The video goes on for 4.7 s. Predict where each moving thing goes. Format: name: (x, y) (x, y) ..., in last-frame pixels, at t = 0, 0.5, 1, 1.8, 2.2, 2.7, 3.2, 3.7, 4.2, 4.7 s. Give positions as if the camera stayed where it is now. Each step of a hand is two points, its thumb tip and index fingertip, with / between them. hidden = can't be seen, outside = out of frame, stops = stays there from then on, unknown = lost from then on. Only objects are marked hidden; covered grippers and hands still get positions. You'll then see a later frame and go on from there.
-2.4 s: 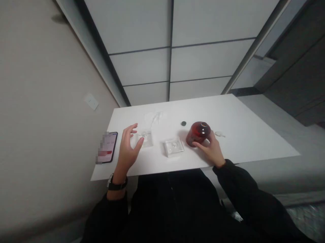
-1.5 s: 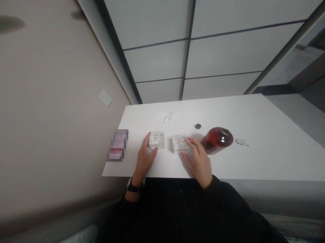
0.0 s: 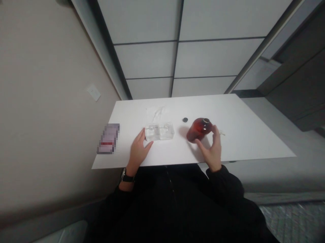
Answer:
dark red bottle: (199, 130) (186, 125) stops
small black bottle cap: (185, 119) hidden hidden (190, 115) stops
left hand: (151, 141)/(146, 128) (150, 141)/(146, 129) (149, 140)/(147, 130) (149, 139)/(145, 131) (149, 139)/(145, 131) (149, 142)/(141, 127) (153, 146)/(145, 129) (157, 112)/(156, 109) (161, 113)/(157, 112) (155, 113)/(151, 109)
right hand: (197, 140)/(211, 127) (192, 136)/(193, 118) (188, 119)/(186, 118) (187, 119)/(189, 115) (187, 118)/(192, 113) (189, 117)/(186, 113) (186, 116)/(185, 116) stops

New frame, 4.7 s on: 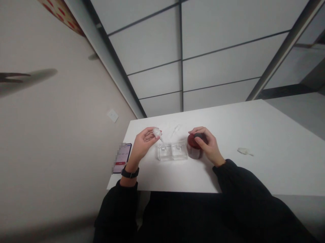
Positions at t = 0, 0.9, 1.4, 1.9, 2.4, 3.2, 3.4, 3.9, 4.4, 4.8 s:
white pump head with tube: (157, 133) (161, 148) stops
left hand: (160, 136)/(157, 130) (168, 153)/(165, 144) (169, 153)/(166, 145) (169, 152)/(167, 145) (169, 152)/(165, 144) (167, 148)/(164, 145) stops

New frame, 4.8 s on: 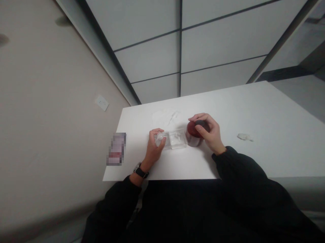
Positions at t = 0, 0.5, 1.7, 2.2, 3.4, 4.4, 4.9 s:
white pump head with tube: (174, 116) (174, 116) (171, 111) (170, 131) hidden hidden (175, 132)
left hand: (165, 137)/(160, 135) (165, 147)/(157, 130) (178, 115)/(173, 105) (178, 137)/(176, 130) (176, 138)/(192, 119) (181, 138)/(190, 112) (181, 137)/(179, 109)

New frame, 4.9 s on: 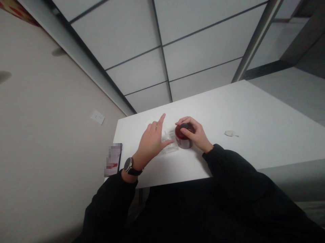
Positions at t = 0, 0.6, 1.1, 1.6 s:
left hand: (172, 141)/(166, 116) (170, 142)/(169, 128) (169, 141)/(173, 127) (171, 142)/(167, 137)

